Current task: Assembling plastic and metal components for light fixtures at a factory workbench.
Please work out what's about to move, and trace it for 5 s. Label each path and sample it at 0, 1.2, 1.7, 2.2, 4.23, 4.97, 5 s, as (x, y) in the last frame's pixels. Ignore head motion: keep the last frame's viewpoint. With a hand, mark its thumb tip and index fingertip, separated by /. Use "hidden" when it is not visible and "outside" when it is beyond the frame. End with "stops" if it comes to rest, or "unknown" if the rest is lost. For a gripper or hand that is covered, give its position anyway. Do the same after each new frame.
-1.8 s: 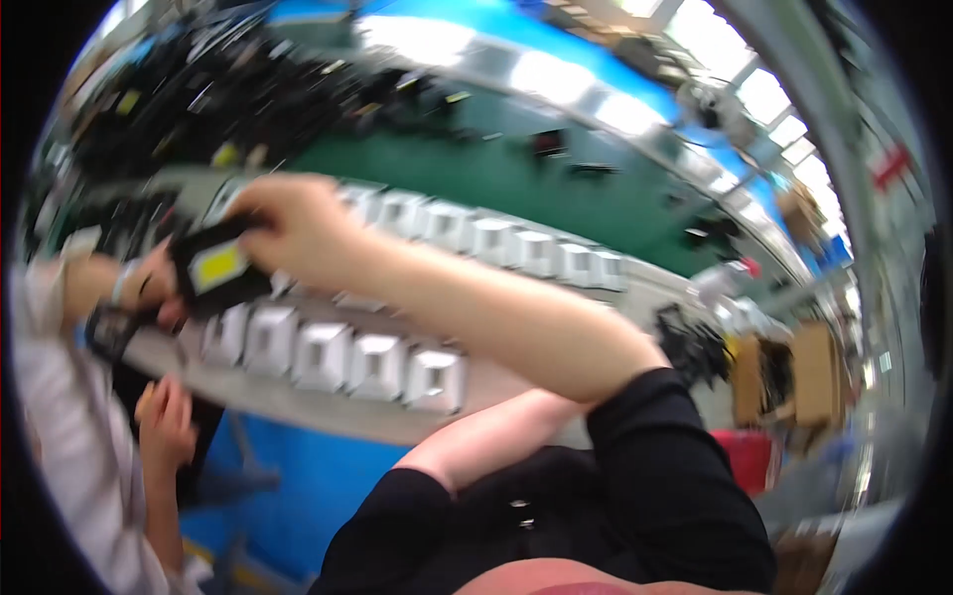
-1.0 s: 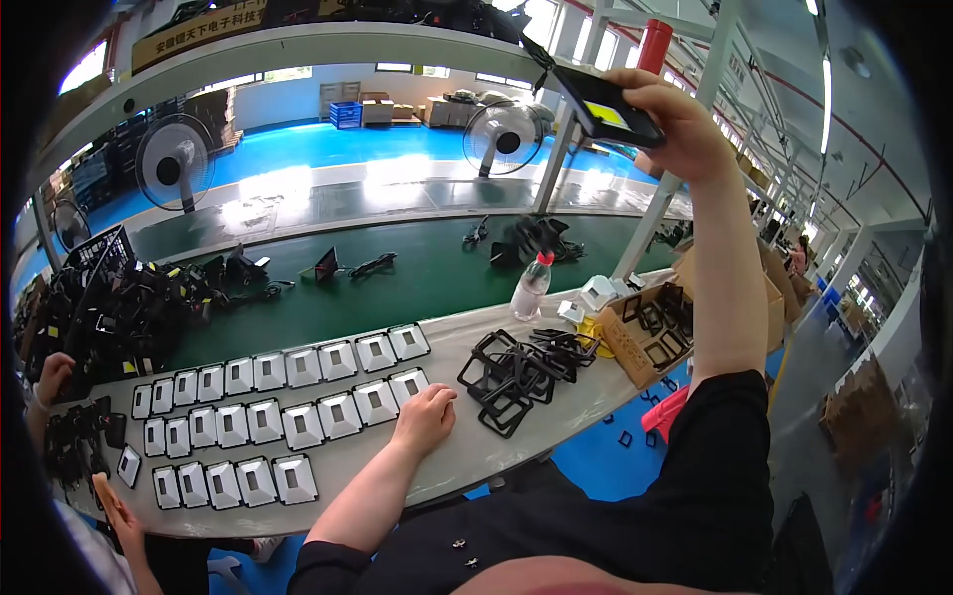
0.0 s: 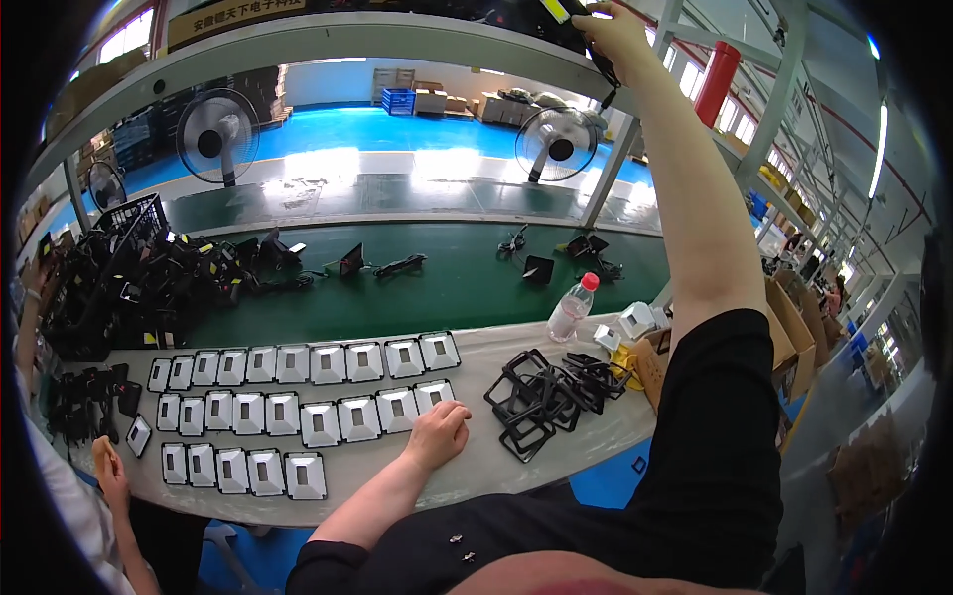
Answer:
black rectangular frame: hidden hidden hidden hidden (469, 463) (433, 480) (432, 481)
clear rectangular pane: hidden hidden hidden hidden (637, 426) (603, 421) (594, 424)

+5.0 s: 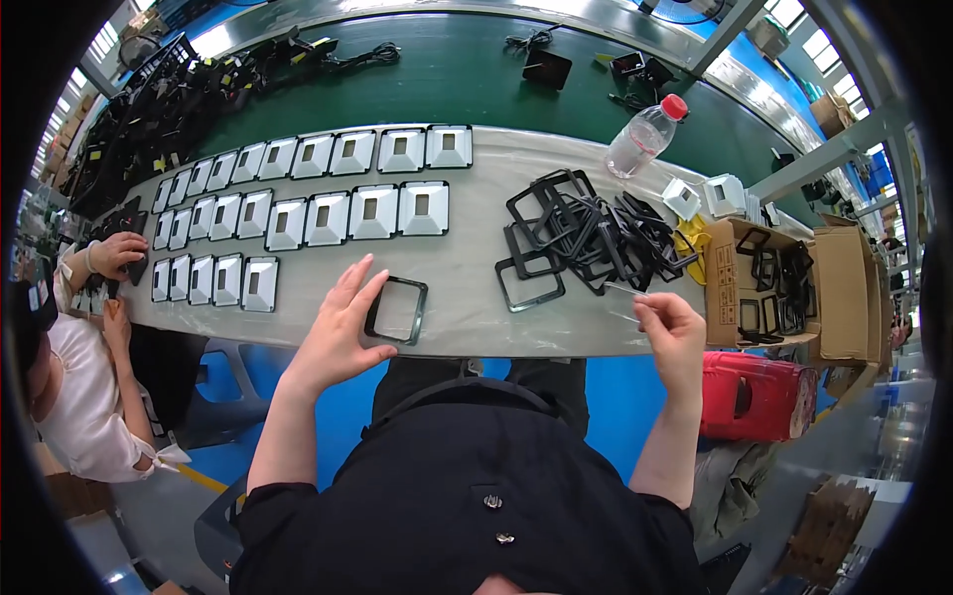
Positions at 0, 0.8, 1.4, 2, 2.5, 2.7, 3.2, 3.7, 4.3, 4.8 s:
black rectangular frame: (396, 309) (464, 321) (466, 322) (428, 318) (402, 307) (400, 308) (412, 346) (403, 317) (400, 306) (383, 308)
clear rectangular pane: (625, 302) (474, 295) (471, 326) (429, 318) (402, 307) (400, 308) (412, 346) (404, 317) (400, 306) (383, 308)
left hand: (388, 347)/(382, 269) (465, 375)/(423, 249) (475, 380)/(392, 237) (435, 365)/(375, 251) (409, 338)/(384, 259) (404, 341)/(384, 268) (435, 393)/(356, 290) (415, 360)/(364, 255) (393, 342)/(389, 299) (391, 346)/(395, 301)
right hand: (638, 303)/(637, 298) (478, 312)/(511, 230) (475, 328)/(486, 250) (433, 325)/(465, 241) (412, 345)/(408, 308) (419, 346)/(407, 307) (414, 348)/(436, 267) (419, 325)/(440, 252) (415, 349)/(403, 313) (510, 328)/(500, 305)

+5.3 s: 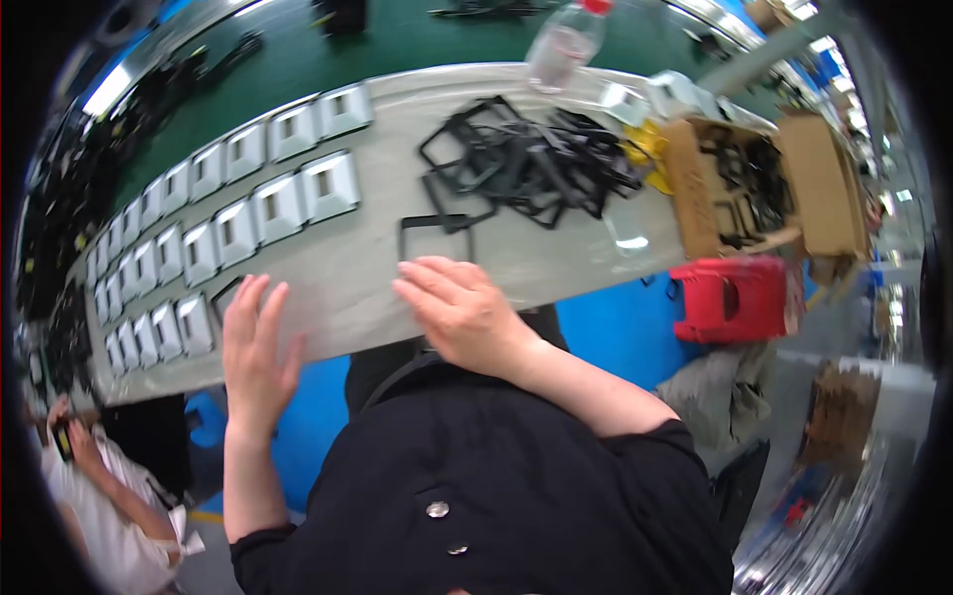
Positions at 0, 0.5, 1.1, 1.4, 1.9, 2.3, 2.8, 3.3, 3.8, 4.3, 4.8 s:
black rectangular frame: (435, 244) (438, 246) (371, 282) (361, 286) (368, 346) (370, 351) (343, 298) (325, 289) (275, 294) stops
clear rectangular pane: (627, 235) (625, 224) (493, 265) (352, 291) (347, 350) (357, 353) (338, 298) (324, 289) (275, 294) stops
left hand: (297, 335)/(286, 288) (416, 287)/(406, 253) (370, 334)/(342, 236) (369, 322)/(328, 230) (401, 397)/(276, 304) (408, 396)/(277, 317) (365, 334)/(297, 251) (333, 328)/(312, 289) (351, 312)/(351, 272) (461, 242)/(472, 202) (473, 310)/(502, 249)
right hand: (431, 309)/(411, 283) (622, 236)/(640, 206) (532, 267)/(531, 262) (405, 314)/(392, 289) (379, 338)/(379, 226) (385, 345)/(387, 239) (386, 331)/(365, 278) (384, 333)/(365, 295) (743, 228)/(744, 217) (728, 415)/(730, 411) (665, 377)/(663, 370)

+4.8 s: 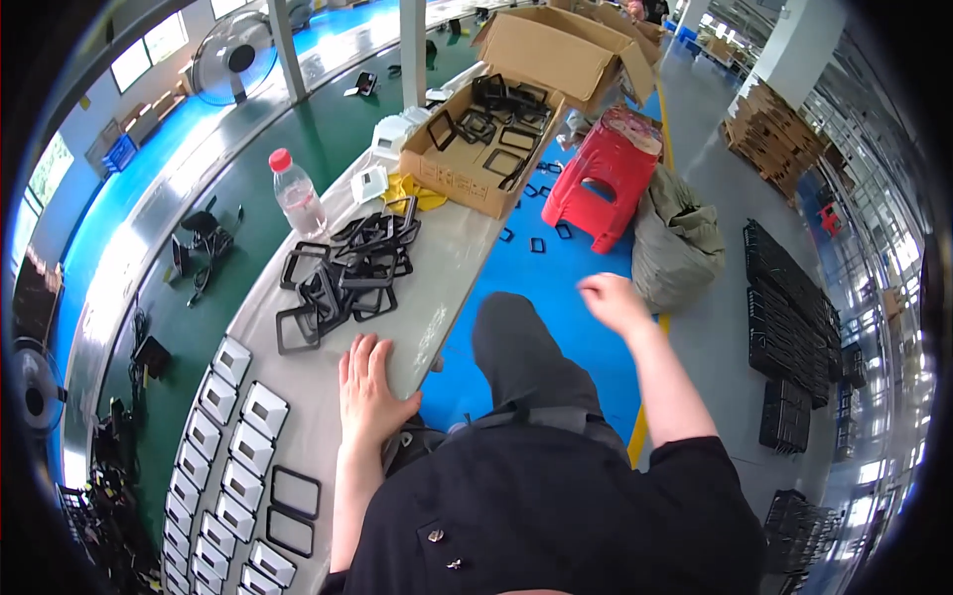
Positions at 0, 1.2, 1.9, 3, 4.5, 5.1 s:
black rectangular frame: hidden (542, 391) (566, 302) (410, 166) (416, 132) (416, 132)
left hand: (414, 394)/(387, 343) (310, 382)/(313, 371) (452, 292)/(459, 290) unknown
right hand: (585, 292)/(581, 290) (542, 378)/(543, 387) (564, 314)/(568, 315) (417, 163)/(413, 158) (608, 101)/(607, 105) (600, 110)/(601, 110)

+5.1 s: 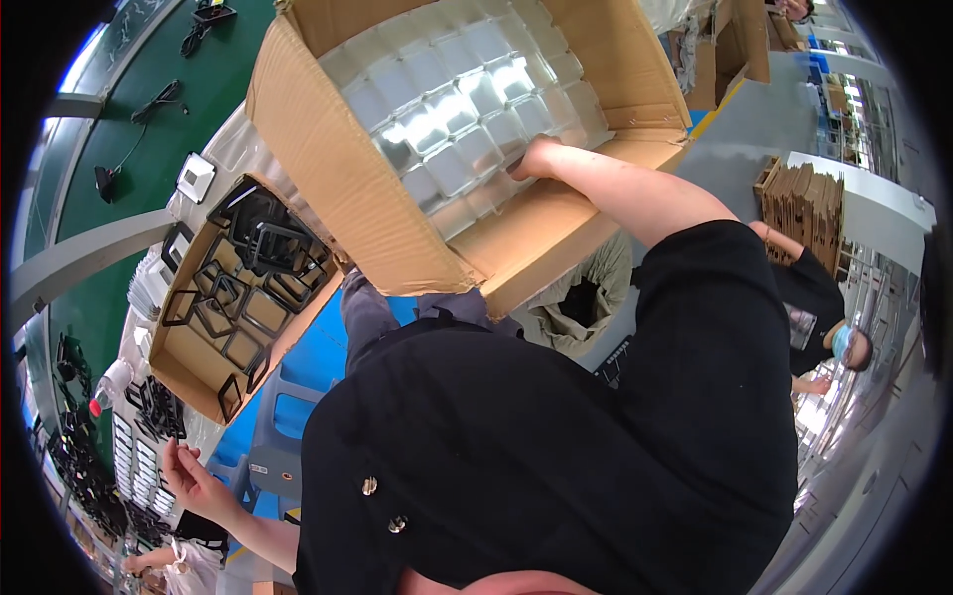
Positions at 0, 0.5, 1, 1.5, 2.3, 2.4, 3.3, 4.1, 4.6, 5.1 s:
stack of clear panes: hidden hidden (495, 202) (490, 204) (460, 220) (465, 215) (529, 166) (227, 479) (189, 444) (169, 488)
left hand: (180, 453)/(171, 439) (181, 459)/(172, 445) (176, 471)/(165, 458) (181, 472)/(171, 459) (176, 465)/(165, 451) (181, 464)/(171, 452) (165, 442)/(157, 428) (218, 483)/(198, 462) (176, 444)/(168, 427) (157, 496)/(152, 477)
right hand: (510, 178)/(527, 163) (520, 177)/(530, 165) (497, 200)/(507, 191) (483, 204)/(493, 187) (466, 235)/(475, 218) (458, 238)/(467, 221) (524, 175)/(518, 167) (219, 492)/(218, 473) (184, 447)/(193, 440) unknown

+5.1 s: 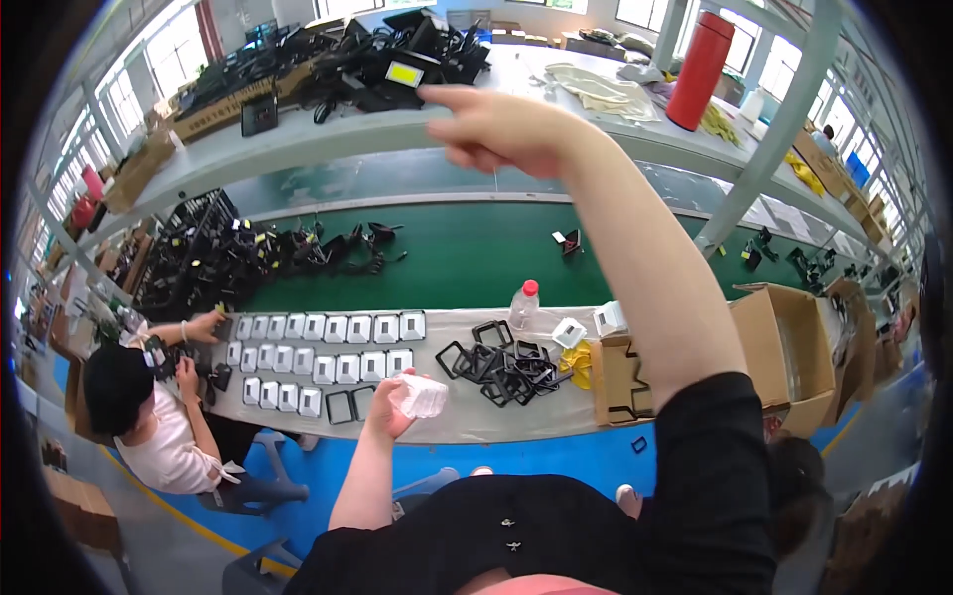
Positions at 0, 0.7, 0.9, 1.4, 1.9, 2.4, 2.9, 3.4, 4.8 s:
stack of clear panes: (420, 396) (484, 408) (529, 449) (482, 419) (338, 439) (303, 439) (383, 443) (443, 443) (564, 409)
black rectangular frame: (454, 360) (454, 360) (454, 360) (454, 360) (454, 360) (429, 379) (403, 398) stops
left hand: (397, 378)/(413, 369) (479, 389)/(486, 361) (529, 429)/(520, 403) (477, 419)/(471, 393) (324, 435)/(347, 417) (285, 433)/(308, 412) (380, 442)/(380, 408) (437, 437)/(440, 408) (562, 402)/(561, 402)
right hand: (452, 114)/(446, 94) (497, 422)/(495, 392) (537, 461)/(524, 432) (480, 436)/(489, 409) (446, 383)/(451, 364) (432, 392)/(438, 392) (375, 465)/(377, 404) (454, 446)/(454, 416) (548, 419)/(578, 397)

